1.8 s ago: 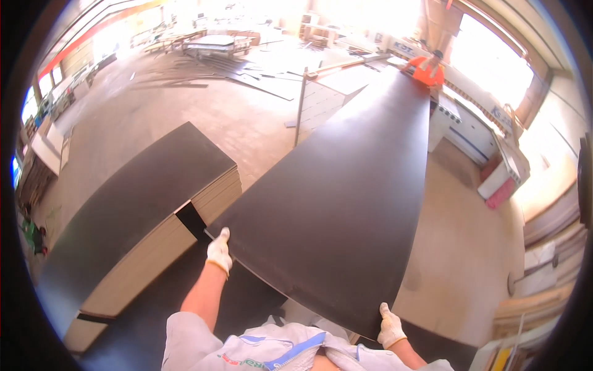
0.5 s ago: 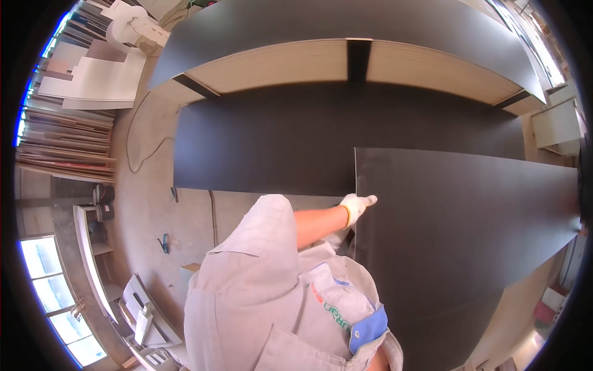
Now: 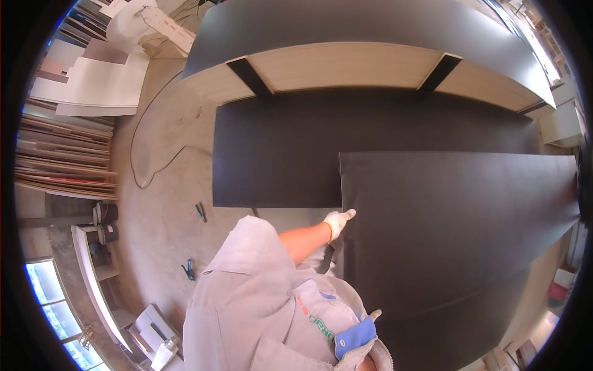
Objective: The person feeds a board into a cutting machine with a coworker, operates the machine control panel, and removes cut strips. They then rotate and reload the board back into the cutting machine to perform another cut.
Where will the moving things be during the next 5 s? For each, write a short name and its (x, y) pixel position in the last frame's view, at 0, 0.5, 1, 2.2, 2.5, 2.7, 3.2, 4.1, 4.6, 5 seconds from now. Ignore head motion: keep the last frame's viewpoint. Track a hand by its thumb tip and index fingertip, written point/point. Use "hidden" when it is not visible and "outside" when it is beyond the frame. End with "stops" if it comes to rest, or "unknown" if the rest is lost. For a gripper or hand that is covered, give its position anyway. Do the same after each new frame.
narrow black laminated board: (468, 223) (368, 203) (294, 162) (284, 157) (426, 204) stops
wide black laminated board: (454, 329) (454, 329) (454, 329) (454, 329) (454, 329) (454, 329) (454, 329) (355, 318) (339, 293) (332, 292)
left hand: (353, 208)/(344, 215) (259, 197)/(257, 203) (224, 163)/(212, 160) (217, 147)/(214, 152) (193, 179)/(192, 170) (198, 211)/(199, 205) (245, 196)/(246, 188) (289, 244)/(302, 230) (302, 252)/(320, 240) (303, 255)/(321, 248)
right hand: (387, 311)/(375, 311) (281, 270)/(276, 270) (242, 221)/(242, 222) (224, 198)/(221, 211) (218, 194)/(224, 203) (264, 243)/(265, 248) (266, 301)/(260, 298) (227, 295)/(215, 287) (213, 299)/(204, 290) (210, 300)/(202, 293)

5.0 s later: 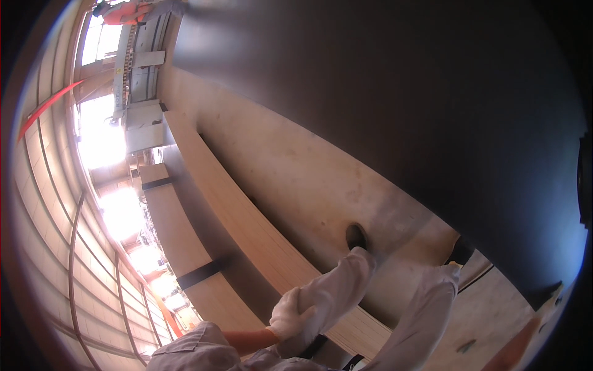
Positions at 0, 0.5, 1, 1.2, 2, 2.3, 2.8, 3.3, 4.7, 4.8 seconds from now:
wide black laminated board: (426, 102) (392, 68) (353, 40) (359, 41) outside (141, 51) (101, 66) (109, 63) (115, 63) (116, 64)
left hand: (314, 308)/(295, 287) (323, 320)/(308, 302) (387, 340)/(387, 328) (412, 311)/(417, 311) (343, 315)/(373, 298) (252, 316)/(292, 305) (162, 239)/(187, 241) (127, 186)/(140, 183) (118, 110)/(120, 109) (119, 108)/(121, 108)
right hand: (560, 283)/(558, 291) (518, 291)/(511, 295) (440, 306)/(442, 307) (468, 308)/(468, 312) (552, 171)/(539, 174) (521, 193)/(505, 202) (218, 66)/(244, 118) (171, 61)/(185, 56) (132, 60)/(136, 62) (132, 62)/(135, 63)

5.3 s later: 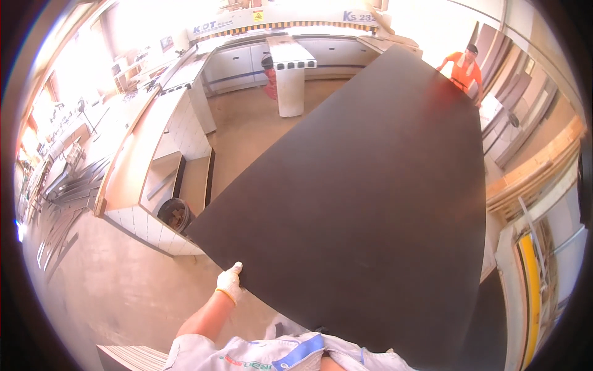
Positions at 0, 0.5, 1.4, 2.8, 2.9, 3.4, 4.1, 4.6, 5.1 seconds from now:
wide black laminated board: (375, 190) (312, 106) (255, 60) (221, 48) (224, 48) (219, 52) (208, 53) (208, 53) (216, 49)
left hand: (239, 262)/(241, 264) (215, 143)/(215, 146) (227, 87)/(226, 93) (198, 84)/(196, 83) (199, 83)/(196, 83) (188, 79)/(183, 79) (184, 72)/(178, 74) stops
right hand: (399, 324)/(391, 323) (351, 240)/(344, 241) (243, 102)/(237, 103) (212, 85)/(209, 92) (207, 85)/(205, 92) (224, 77)/(226, 69) (221, 70)/(218, 64) (221, 69)/(217, 63) (217, 64)/(220, 60)

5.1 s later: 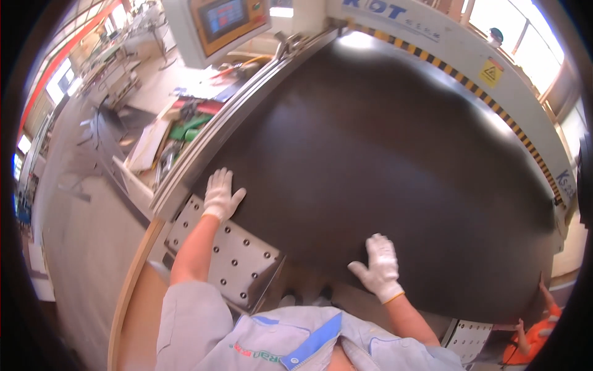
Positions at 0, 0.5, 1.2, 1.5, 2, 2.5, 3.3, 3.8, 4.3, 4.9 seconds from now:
wide black laminated board: (389, 167) (389, 154) (393, 180) stops
left hand: (243, 191)/(229, 170) (269, 119)/(259, 105) (278, 16)/(268, 6) (269, 30)/(252, 21) (311, 98)/(303, 89) (332, 198)/(323, 176) (282, 186)/(265, 171) (284, 189)/(266, 170) (289, 189)/(273, 169) (359, 185)/(344, 174)
right hand: (355, 265)/(374, 240) (379, 250)/(406, 230) (381, 259)/(405, 237) unknown

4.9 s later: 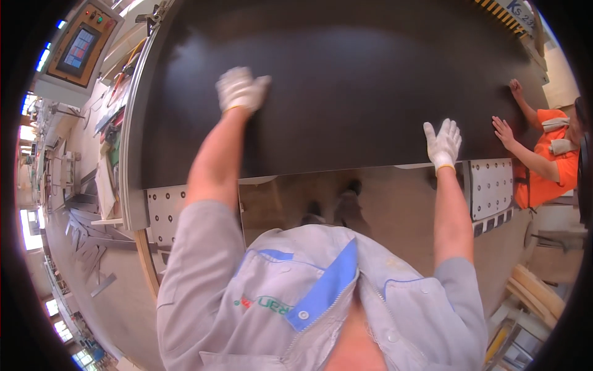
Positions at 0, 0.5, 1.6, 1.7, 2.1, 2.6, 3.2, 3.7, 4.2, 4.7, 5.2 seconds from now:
left hand: (263, 81)/(245, 82) (366, 119)/(355, 103) (408, 150)/(399, 129) (379, 135)/(364, 121) (174, 137)/(160, 136) (173, 144)/(157, 144) (167, 147)/(154, 147) stops

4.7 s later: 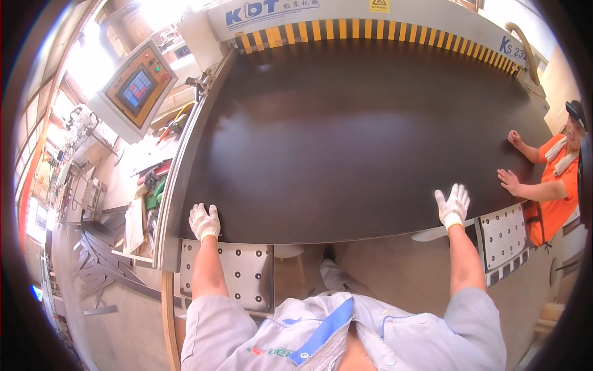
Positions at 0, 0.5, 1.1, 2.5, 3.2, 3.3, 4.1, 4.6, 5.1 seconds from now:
wide black laminated board: (357, 130) (357, 130) (357, 130) (406, 117) (408, 108) (407, 106) (359, 65) (347, 52) (356, 42)
left hand: (212, 206)/(201, 204) (211, 207)/(200, 206) (210, 207)/(201, 206) (286, 210)/(260, 206) (308, 205)/(281, 201) (308, 201)/(281, 197) (291, 137)/(271, 134) (290, 111)/(273, 109) (288, 101)/(273, 98)
right hand: (439, 193)/(459, 185) (437, 193)/(457, 186) (437, 193)/(458, 185) (451, 193)/(465, 177) (460, 183)/(472, 168) (459, 180)/(470, 166) (428, 129)/(440, 120) (416, 106)/(427, 99) (406, 92)/(416, 85)

